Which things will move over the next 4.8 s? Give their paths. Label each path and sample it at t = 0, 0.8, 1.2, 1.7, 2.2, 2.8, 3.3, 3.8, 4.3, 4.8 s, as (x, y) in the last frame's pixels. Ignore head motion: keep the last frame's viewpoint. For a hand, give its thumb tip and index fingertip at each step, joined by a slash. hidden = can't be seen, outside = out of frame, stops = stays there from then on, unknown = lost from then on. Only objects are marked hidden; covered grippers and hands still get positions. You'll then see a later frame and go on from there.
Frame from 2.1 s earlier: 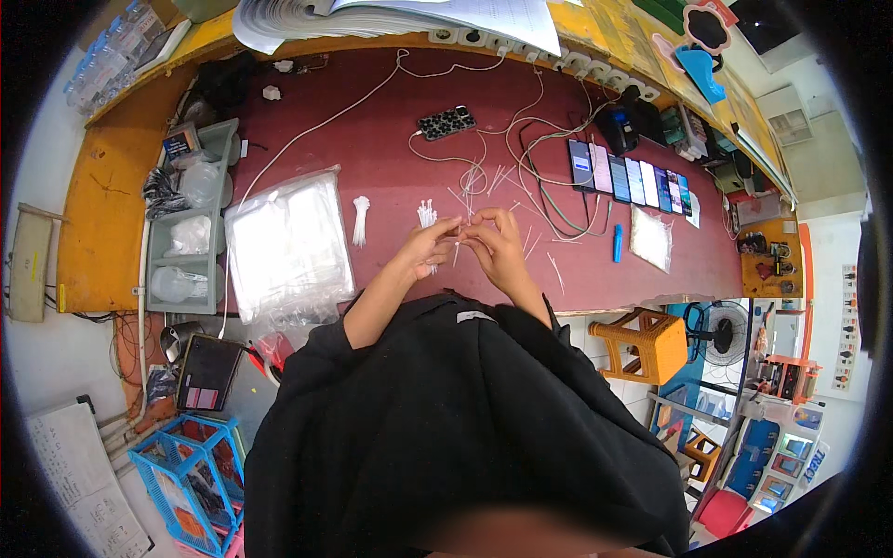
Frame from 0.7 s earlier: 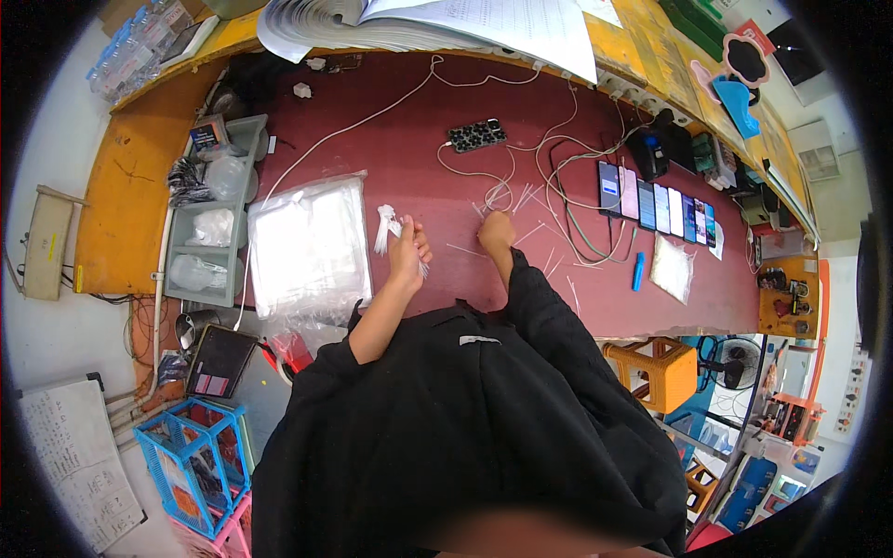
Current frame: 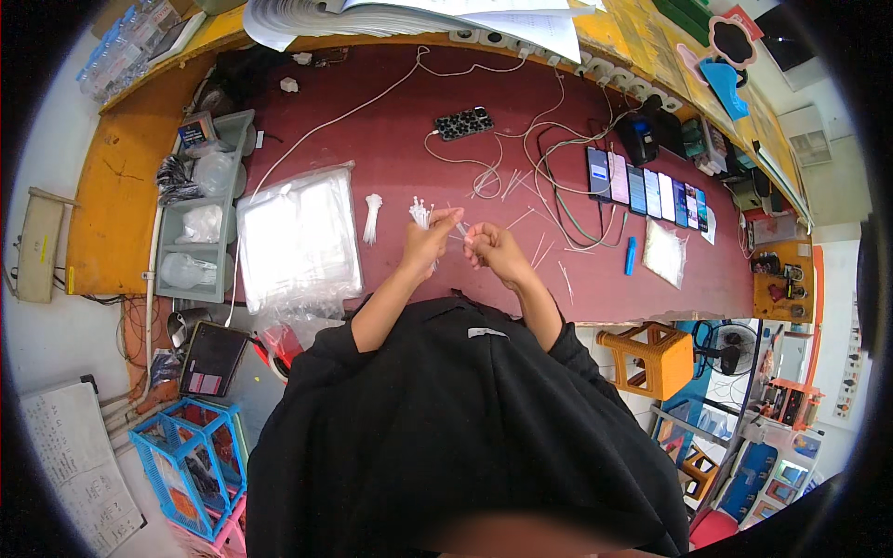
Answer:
bundle of white cable ties: (424, 230) (422, 231) (409, 226) (431, 237) (410, 234) (397, 229) (401, 227) (412, 229) (396, 226) (421, 234)
pair of white cable ties: (462, 230) (460, 221) (458, 234) (454, 252) hidden hidden hidden hidden hidden hidden
small bunch of white cable ties: (512, 183) (512, 183) (512, 183) (512, 183) (512, 183) (480, 190) (474, 194) (448, 226) stops
left hand: (453, 212)/(456, 215) (454, 213)/(453, 220) (417, 200)/(425, 208) (446, 212)/(457, 226) (415, 208)/(423, 218) (399, 205)/(409, 210) (404, 203)/(415, 210) (437, 211)/(445, 211) (402, 197)/(413, 201) (450, 219)/(459, 224)
right hand: (470, 237)/(468, 236) (468, 231)/(466, 227) (469, 242)/(470, 238) (462, 242)/(457, 234) (489, 204)/(495, 195) (492, 192)/(485, 182) (488, 198)/(486, 195) (456, 235)/(447, 237) (463, 237)/(455, 239) (463, 237)/(467, 222)

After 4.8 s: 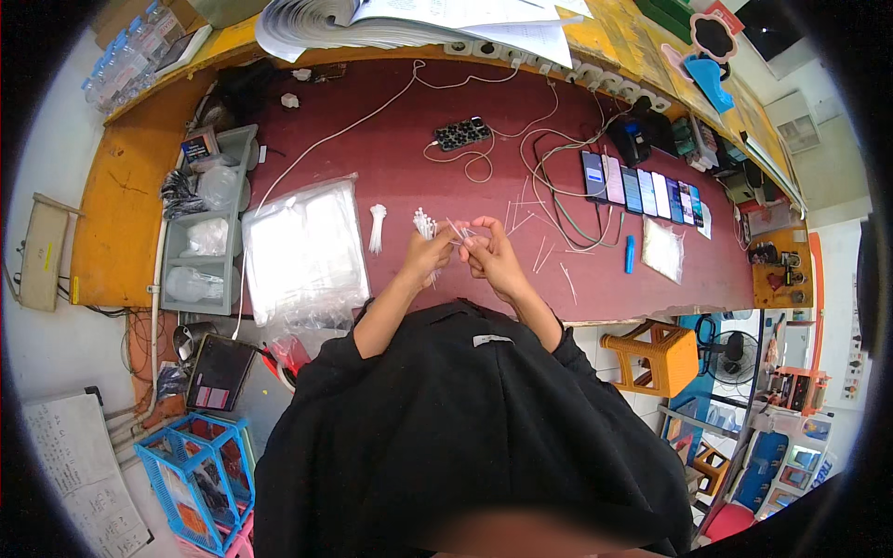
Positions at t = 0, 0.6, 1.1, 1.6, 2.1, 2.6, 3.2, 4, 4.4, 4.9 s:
bundle of white cable ties: (427, 240) (430, 239) (406, 238) (422, 244) (394, 249) (404, 242) (414, 244) (407, 243) (419, 239) (415, 245)
small bunch of white cable ties: (460, 233) (459, 234) (464, 227) (439, 254) hidden hidden hidden hidden hidden hidden
white cable tie: (455, 242) (455, 242) (455, 242) (455, 242) (455, 242) (471, 233) hidden hidden hidden hidden
white cable tie: (520, 223) (520, 223) (520, 223) (520, 223) (520, 223) (520, 223) (520, 223) (515, 217) (444, 228) (448, 247)
white cable tie: (508, 216) (508, 216) (508, 216) (508, 216) (508, 216) (508, 216) (508, 216) (501, 213) (483, 227) (483, 227)
left hand: (455, 224)/(464, 229) (446, 220)/(459, 225) (403, 206)/(418, 216) (431, 217)/(442, 224) (395, 219)/(407, 223) (409, 218)/(418, 235) (429, 221)/(438, 231) (412, 219)/(425, 229) (445, 222)/(448, 225) (420, 215)/(436, 226)
right hand: (468, 241)/(471, 227) (466, 240)/(467, 222) (469, 244)/(460, 238) (464, 243)/(464, 229) (464, 244)/(466, 240) (467, 238)/(473, 231) (439, 243)/(441, 241) (509, 222)/(514, 221) (456, 245)/(454, 241) (465, 240)/(460, 232)

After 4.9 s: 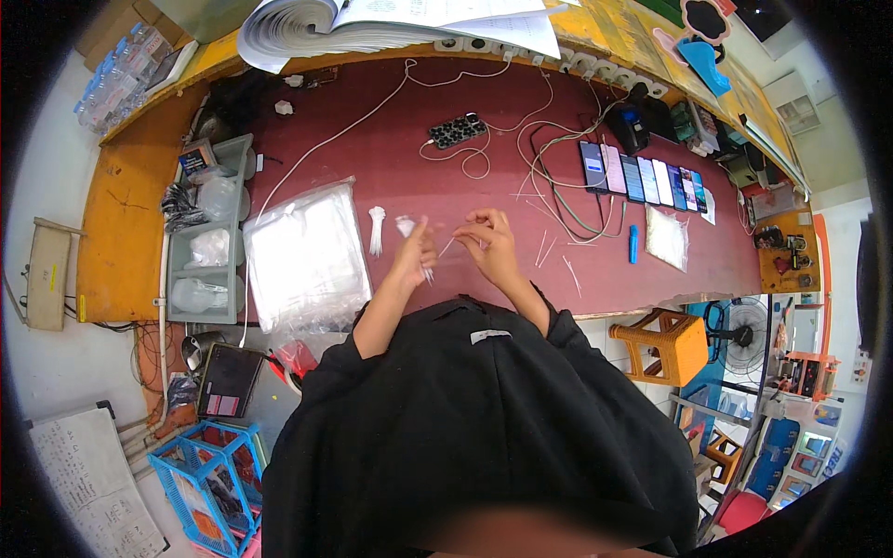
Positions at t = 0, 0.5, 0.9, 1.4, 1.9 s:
bundle of white cable ties: (416, 246) (419, 230) (424, 250) (418, 249) (443, 245)
white cable tie: (573, 275) (573, 275) (573, 275) (571, 268) (474, 240)
left hand: (419, 215)/(436, 225) (435, 216)/(452, 231) (429, 222)/(439, 237) (418, 222)/(428, 238) (462, 226)/(471, 231)
right hand: (464, 238)/(459, 230) (451, 238)/(448, 234) (451, 242)/(455, 228) (572, 274)/(581, 275) (482, 249)/(484, 247)

